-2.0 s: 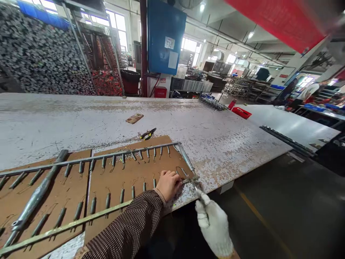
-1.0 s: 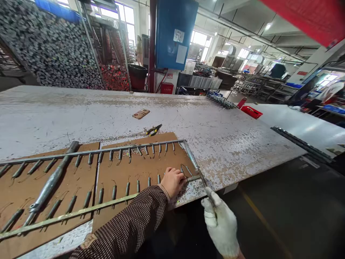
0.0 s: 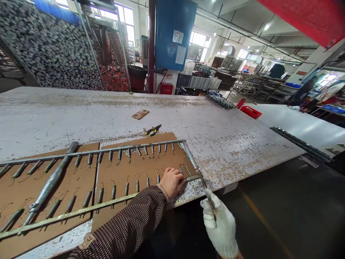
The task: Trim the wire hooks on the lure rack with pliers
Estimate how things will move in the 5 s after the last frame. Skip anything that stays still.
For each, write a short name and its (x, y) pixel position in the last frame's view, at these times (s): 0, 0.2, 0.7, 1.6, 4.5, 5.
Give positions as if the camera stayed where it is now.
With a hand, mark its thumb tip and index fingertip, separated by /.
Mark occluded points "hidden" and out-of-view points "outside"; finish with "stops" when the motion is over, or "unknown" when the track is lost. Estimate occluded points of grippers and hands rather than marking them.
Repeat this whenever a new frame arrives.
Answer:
small metal hammer: (207, 190) (201, 193) (194, 194) (198, 195) hidden hidden
left hand: (184, 181)/(183, 183) (183, 181)/(183, 183) (184, 182)/(183, 183) (184, 182)/(183, 182) (183, 169)/(178, 170) (193, 174)/(192, 176)

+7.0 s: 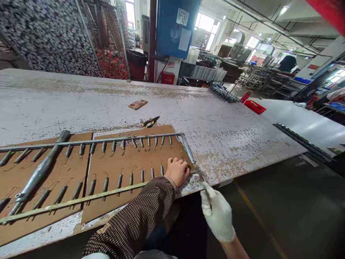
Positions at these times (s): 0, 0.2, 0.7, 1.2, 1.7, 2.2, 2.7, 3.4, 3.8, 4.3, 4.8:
small metal hammer: (204, 185) (206, 182) (202, 189) (207, 185) (205, 188) (201, 191) (211, 183) (202, 187) (202, 189) (204, 187) (208, 185)

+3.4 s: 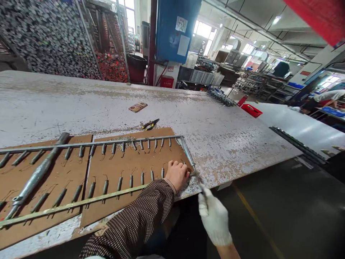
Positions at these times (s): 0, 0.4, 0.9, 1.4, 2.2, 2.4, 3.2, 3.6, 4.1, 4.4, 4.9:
small metal hammer: (202, 188) (201, 190) (204, 188) (208, 186) (197, 189) (211, 181) (200, 189) (198, 187) (210, 185) (212, 184) (200, 190)

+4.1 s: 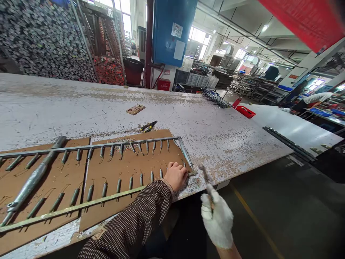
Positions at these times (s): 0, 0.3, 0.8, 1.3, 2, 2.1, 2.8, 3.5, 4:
small metal hammer: (208, 184) (209, 183) (199, 190) (208, 181) (207, 182) (196, 188) (200, 190) (202, 190) (208, 184)

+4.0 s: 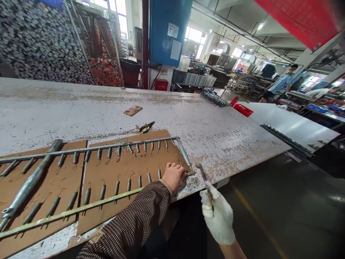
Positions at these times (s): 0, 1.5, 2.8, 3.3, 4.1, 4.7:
small metal hammer: (206, 183) (204, 186) (198, 190) (205, 180) (201, 191) (188, 172)
left hand: (185, 172)/(184, 175) (184, 170)/(182, 173) (184, 171)/(182, 174) (185, 171)/(182, 174) (181, 167)/(181, 169) (182, 184)/(186, 178)
right hand: (204, 193)/(205, 182) (202, 192)/(201, 181) (200, 193)/(198, 182) (205, 193)/(204, 182) (202, 202)/(200, 190) (190, 172)/(187, 165)

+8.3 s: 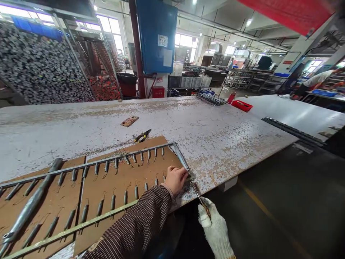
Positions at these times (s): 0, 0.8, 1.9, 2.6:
small metal hammer: (200, 198) (209, 197) (206, 186) (208, 187)
right hand: (201, 206)/(201, 200) (212, 204)/(211, 197) (208, 198)/(208, 187) (209, 200)/(208, 189)

